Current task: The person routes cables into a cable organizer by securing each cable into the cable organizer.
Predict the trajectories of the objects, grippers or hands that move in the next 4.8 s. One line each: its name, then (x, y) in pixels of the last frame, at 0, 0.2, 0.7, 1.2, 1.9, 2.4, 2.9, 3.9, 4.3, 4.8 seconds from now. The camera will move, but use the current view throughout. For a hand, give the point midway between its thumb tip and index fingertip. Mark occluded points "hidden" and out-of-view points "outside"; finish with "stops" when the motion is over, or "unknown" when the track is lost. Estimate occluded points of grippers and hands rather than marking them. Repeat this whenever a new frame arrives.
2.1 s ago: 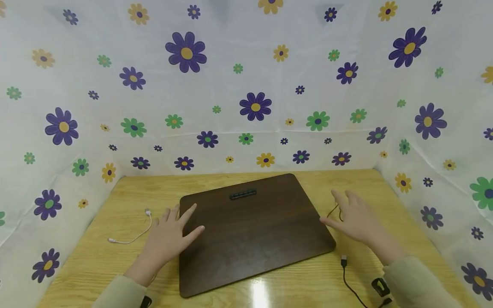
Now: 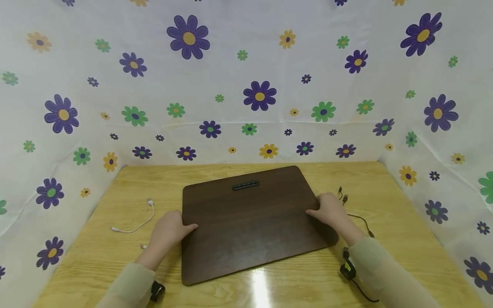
left hand: (186, 222) (187, 220) (188, 213) (189, 210) (190, 209) (191, 209) (190, 208) (178, 217) (170, 224) (159, 232)
right hand: (299, 205) (300, 208) (303, 211) (306, 211) (307, 211) (309, 213) (308, 213) (259, 203) (234, 208) (206, 220)

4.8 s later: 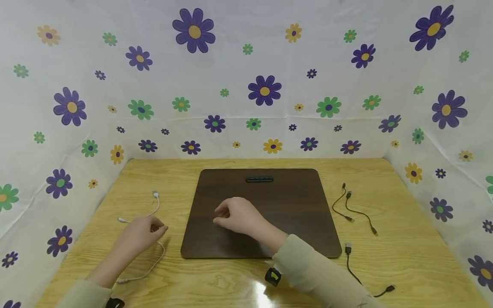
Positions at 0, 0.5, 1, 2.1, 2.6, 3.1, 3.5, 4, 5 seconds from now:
short white USB cable: (158, 262) (158, 262) (158, 262) (157, 264) (165, 267) (169, 253) (174, 244) (182, 236) (205, 218)
left hand: (163, 224) (149, 239) (145, 252) (150, 269) (156, 270) (158, 263) (164, 258) (175, 248) (195, 230)
right hand: (209, 213) (192, 221) (174, 232) (165, 247) (169, 244) (168, 234) (173, 224) (185, 213) (208, 199)

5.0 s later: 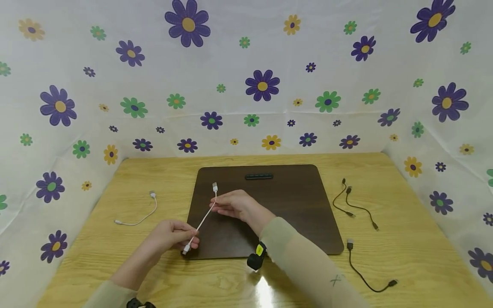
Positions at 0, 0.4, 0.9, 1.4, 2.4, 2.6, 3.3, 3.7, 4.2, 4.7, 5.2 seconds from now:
short white USB cable: (205, 218) (214, 213) (225, 207) (233, 201) (240, 192) stops
left hand: (195, 230) (204, 225) (214, 218) (222, 211) (229, 199) (229, 199) (230, 197) (230, 198) (229, 198) stops
right hand: (207, 198) (214, 193) (224, 189) (232, 184) (239, 177) stops

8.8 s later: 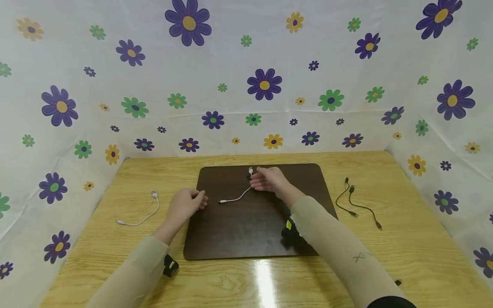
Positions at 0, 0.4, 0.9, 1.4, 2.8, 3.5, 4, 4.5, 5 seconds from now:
short white USB cable: (147, 218) (147, 218) (147, 218) (147, 218) (141, 219) (143, 219) (144, 222) (150, 224) (162, 224)
left hand: (201, 194) (189, 198) (174, 199) (160, 201) (137, 215) (143, 221) (142, 223) (146, 224) (159, 223)
right hand: (246, 172) (237, 175) (219, 180) (204, 184) (178, 201) (171, 206) (163, 214) stops

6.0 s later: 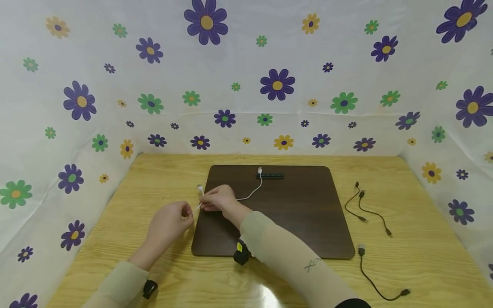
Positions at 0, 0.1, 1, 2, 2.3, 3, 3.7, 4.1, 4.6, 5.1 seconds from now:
short white USB cable: (196, 209) (197, 208) (210, 203) (233, 198) (240, 196) (254, 193) stops
left hand: (186, 214) (187, 214) (199, 208) (221, 205) (227, 203) (240, 199) (243, 197) stops
right hand: (195, 195) (197, 195) (211, 189) (234, 183) (241, 181) (254, 177) (256, 175) (256, 175) (260, 173) (257, 170)

